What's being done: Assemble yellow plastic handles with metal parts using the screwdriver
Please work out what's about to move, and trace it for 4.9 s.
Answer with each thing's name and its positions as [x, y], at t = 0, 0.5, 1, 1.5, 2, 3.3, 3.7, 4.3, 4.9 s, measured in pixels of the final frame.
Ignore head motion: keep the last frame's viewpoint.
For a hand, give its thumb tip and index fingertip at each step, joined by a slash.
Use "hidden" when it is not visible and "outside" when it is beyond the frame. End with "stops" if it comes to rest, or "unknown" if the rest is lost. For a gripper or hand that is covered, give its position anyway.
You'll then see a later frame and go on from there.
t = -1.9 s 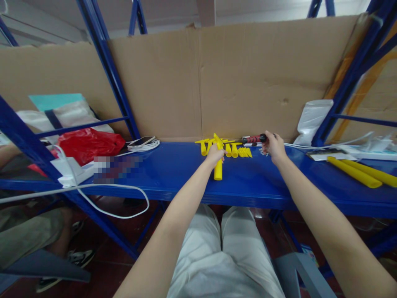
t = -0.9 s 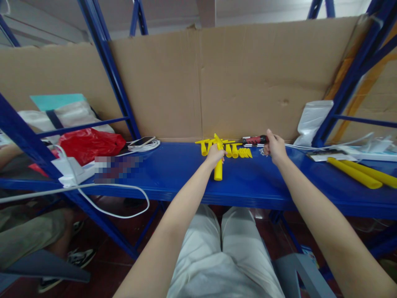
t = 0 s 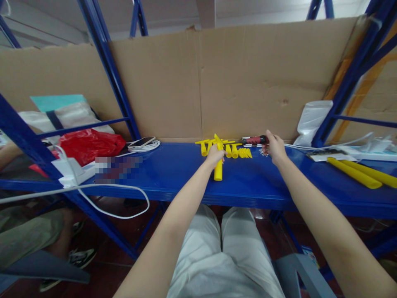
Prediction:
yellow plastic T-shaped handle: [218, 158] [219, 158] [219, 158] [218, 158] [219, 158] [225, 163] [225, 163] [225, 163] [222, 161]
red and black screwdriver: [252, 140] [253, 140] [253, 140] [253, 140] [253, 141] [241, 161] [241, 161] [241, 161] [236, 162]
left hand: [226, 153]/[225, 148] [227, 153]/[225, 147] [227, 153]/[226, 148] [227, 153]/[226, 148] [227, 153]/[225, 147] [237, 160]/[238, 160] [238, 163]/[238, 161] [237, 164]/[236, 161] [232, 157]/[231, 155]
right hand: [264, 127]/[266, 137] [266, 126]/[266, 137] [265, 127]/[269, 138] [266, 128]/[269, 138] [268, 135]/[266, 138] [237, 154]/[240, 153] [238, 154]/[242, 153] [239, 156]/[240, 157] [235, 159]/[238, 161]

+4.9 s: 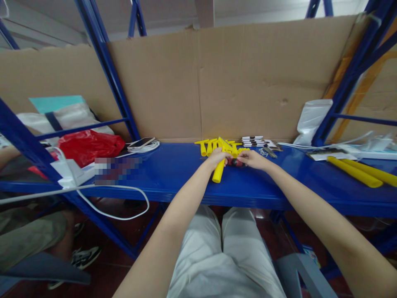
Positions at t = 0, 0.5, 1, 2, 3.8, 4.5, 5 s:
yellow plastic T-shaped handle: [221, 161] [219, 160] [207, 153] [192, 158] [228, 156] [235, 161] [235, 162]
red and black screwdriver: [236, 162] [225, 164] [225, 164] [216, 160] [211, 159] stops
left hand: [232, 157]/[230, 155] [229, 153]/[227, 151] [217, 143]/[221, 141] [200, 149]/[200, 144] [238, 151]/[239, 149] [249, 154]/[247, 148] [251, 154]/[245, 150]
right hand: [235, 159]/[238, 161] [243, 156]/[236, 158] [248, 151]/[240, 151] [225, 155]/[221, 156] unknown

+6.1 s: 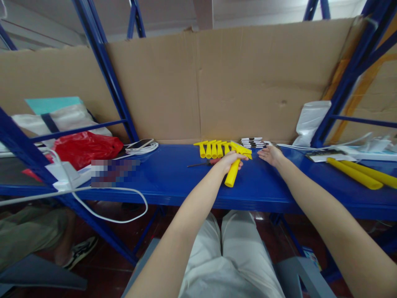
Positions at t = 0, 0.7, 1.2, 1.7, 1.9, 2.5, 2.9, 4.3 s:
red and black screwdriver: [212, 161] [212, 161] [212, 161] [212, 161] [212, 161] [241, 151] [256, 148] [256, 140]
left hand: [248, 158]/[245, 154] [244, 154]/[242, 150] [233, 144]/[232, 145] [237, 150]/[231, 144] [236, 150]/[231, 145] [229, 148]/[221, 143] [230, 151]/[222, 145] [235, 154]/[227, 145]
right hand: [264, 146]/[261, 147] [245, 153]/[246, 151] [231, 166]/[228, 159] [230, 166]/[228, 164] [229, 166]/[229, 163] [251, 137]/[258, 142] [268, 132]/[275, 136] [274, 131]/[277, 138]

